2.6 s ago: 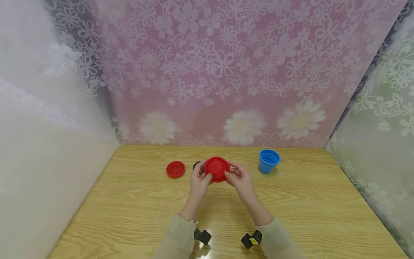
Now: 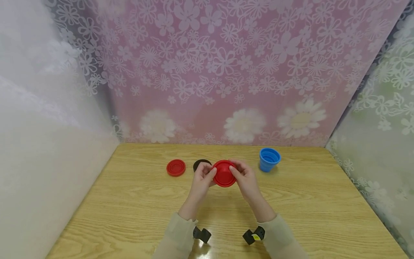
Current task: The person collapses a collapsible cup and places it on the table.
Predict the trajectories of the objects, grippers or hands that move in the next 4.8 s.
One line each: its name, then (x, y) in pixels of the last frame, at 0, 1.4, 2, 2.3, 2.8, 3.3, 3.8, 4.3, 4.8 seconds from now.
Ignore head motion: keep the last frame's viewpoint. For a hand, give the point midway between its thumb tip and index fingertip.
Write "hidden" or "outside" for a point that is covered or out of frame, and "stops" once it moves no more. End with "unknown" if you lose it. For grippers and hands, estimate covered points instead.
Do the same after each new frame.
red collapsible cup: (224, 173) (222, 183) (222, 185) (222, 185) (222, 185) (226, 174) (222, 169) stops
left hand: (220, 169) (225, 173) (225, 175) (226, 175) (226, 173) (221, 171) (217, 167) stops
right hand: (233, 164) (227, 173) (227, 175) (227, 176) (228, 173) (236, 165) stops

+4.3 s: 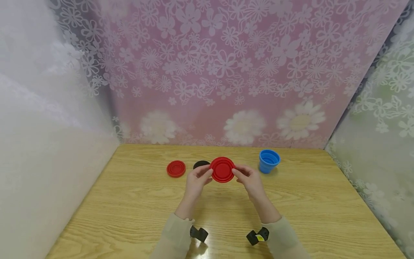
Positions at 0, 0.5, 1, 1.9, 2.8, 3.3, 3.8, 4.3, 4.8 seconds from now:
red collapsible cup: (223, 170) (223, 170) (223, 170) (224, 171) (226, 165) (231, 161) (232, 166) stops
left hand: (217, 167) (217, 169) (216, 168) (217, 169) (221, 163) (226, 159) (228, 166) stops
right hand: (237, 168) (238, 168) (240, 168) (240, 168) (241, 164) (243, 159) (245, 165) stops

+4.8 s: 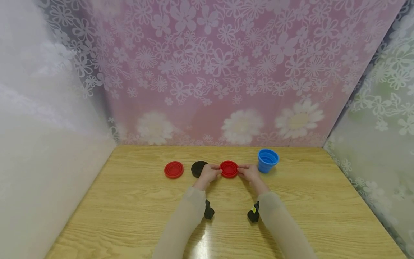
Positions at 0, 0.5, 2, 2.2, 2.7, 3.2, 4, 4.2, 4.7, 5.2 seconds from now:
blue collapsible cup: (268, 160) (268, 160) (268, 160) (268, 161) (268, 161) (261, 162) (230, 168) (226, 171) (221, 178) (223, 180)
left hand: (226, 168) (225, 167) (258, 161) (261, 161) (267, 162) (255, 165) (223, 166) (218, 167) (215, 169) (216, 172)
right hand: (242, 168) (245, 169) (284, 161) (284, 161) (281, 162) (273, 164) (244, 168) (240, 168) (235, 170) (236, 170)

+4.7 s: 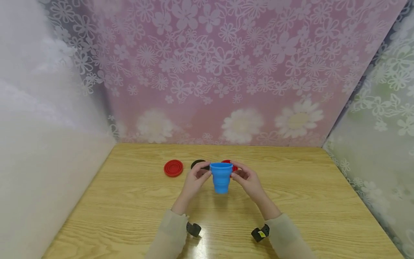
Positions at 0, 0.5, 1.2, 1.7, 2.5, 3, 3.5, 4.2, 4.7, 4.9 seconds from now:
left hand: (215, 168) (216, 171) (218, 167) (220, 170) (220, 170) (219, 168) (222, 168) (217, 166) (223, 170) (223, 170)
right hand: (235, 168) (235, 169) (233, 169) (230, 171) (230, 175) (233, 171) (236, 169) stops

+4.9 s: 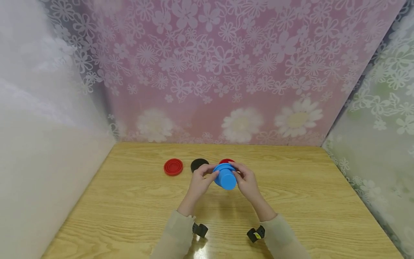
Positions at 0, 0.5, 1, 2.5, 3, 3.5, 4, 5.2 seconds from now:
blue collapsible cup: (225, 176) (221, 170) (219, 167) (220, 167) (221, 174) (220, 177) stops
left hand: (223, 169) (217, 164) (215, 162) (215, 163) (218, 164) (220, 167) stops

